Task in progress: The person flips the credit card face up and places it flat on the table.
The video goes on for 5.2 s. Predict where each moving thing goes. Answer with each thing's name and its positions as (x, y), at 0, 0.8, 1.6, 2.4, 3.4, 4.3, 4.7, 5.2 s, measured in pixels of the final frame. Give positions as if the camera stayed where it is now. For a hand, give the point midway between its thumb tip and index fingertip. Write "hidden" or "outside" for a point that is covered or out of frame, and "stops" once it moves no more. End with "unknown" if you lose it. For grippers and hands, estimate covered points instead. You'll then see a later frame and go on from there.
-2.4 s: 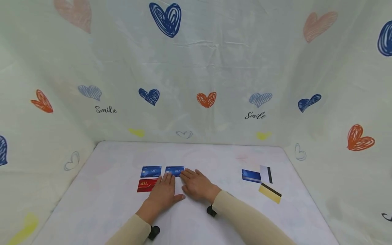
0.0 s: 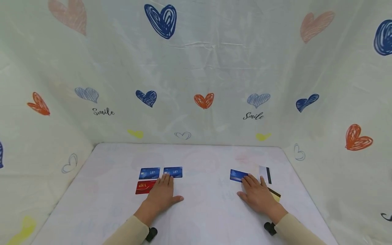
blue VIP card: (239, 176) (204, 183) (193, 189) (193, 189) (194, 189) (195, 185) (196, 185) (192, 185)
left hand: (175, 190) (197, 203) (187, 201) (186, 193) (185, 191) (193, 186) (194, 188) (189, 187)
right hand: (240, 188) (205, 196) (198, 192) (197, 191) (198, 190) (195, 189) stops

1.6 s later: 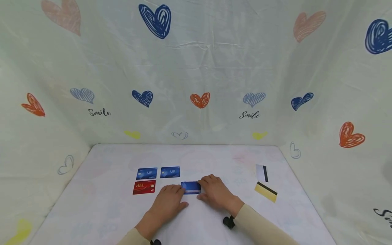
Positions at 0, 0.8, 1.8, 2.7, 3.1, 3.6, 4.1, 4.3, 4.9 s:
left hand: (184, 200) (183, 192) (182, 190) (190, 185) (191, 187) (186, 187) (185, 187) (185, 188) (181, 189)

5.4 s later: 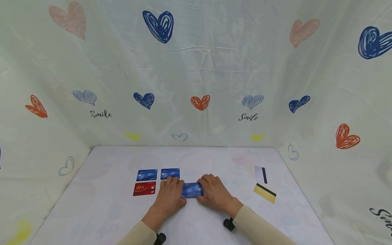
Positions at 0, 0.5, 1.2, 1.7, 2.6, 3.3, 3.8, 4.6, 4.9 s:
blue VIP card: (192, 190) (193, 189) (190, 190) (177, 188) (170, 186) stops
left hand: (182, 193) (183, 193) (191, 206) (179, 205) unknown
right hand: (196, 192) (196, 191) (196, 202) (183, 201) (175, 198) (175, 198) (190, 191) (250, 177) (251, 179)

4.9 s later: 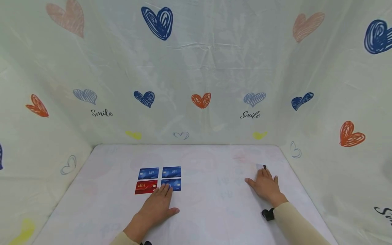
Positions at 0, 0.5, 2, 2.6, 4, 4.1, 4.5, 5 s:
white card with black stripe: (262, 172) (244, 171) (200, 185) stops
right hand: (253, 177) (236, 177) (199, 200) (205, 196) (204, 187) stops

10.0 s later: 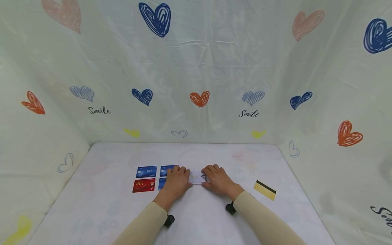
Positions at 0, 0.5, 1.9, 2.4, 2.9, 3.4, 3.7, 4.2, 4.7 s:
white card with black stripe: (197, 178) (197, 178) (192, 170) stops
gold card with black stripe: (265, 190) (265, 190) (265, 190) (265, 190) (265, 190) (264, 189) (263, 188) (244, 183) (213, 187)
left hand: (189, 180) (190, 186) (193, 188) stops
right hand: (200, 180) (201, 182) (195, 181) (196, 181) (218, 184) (249, 192) (249, 192) (231, 190) (202, 198)

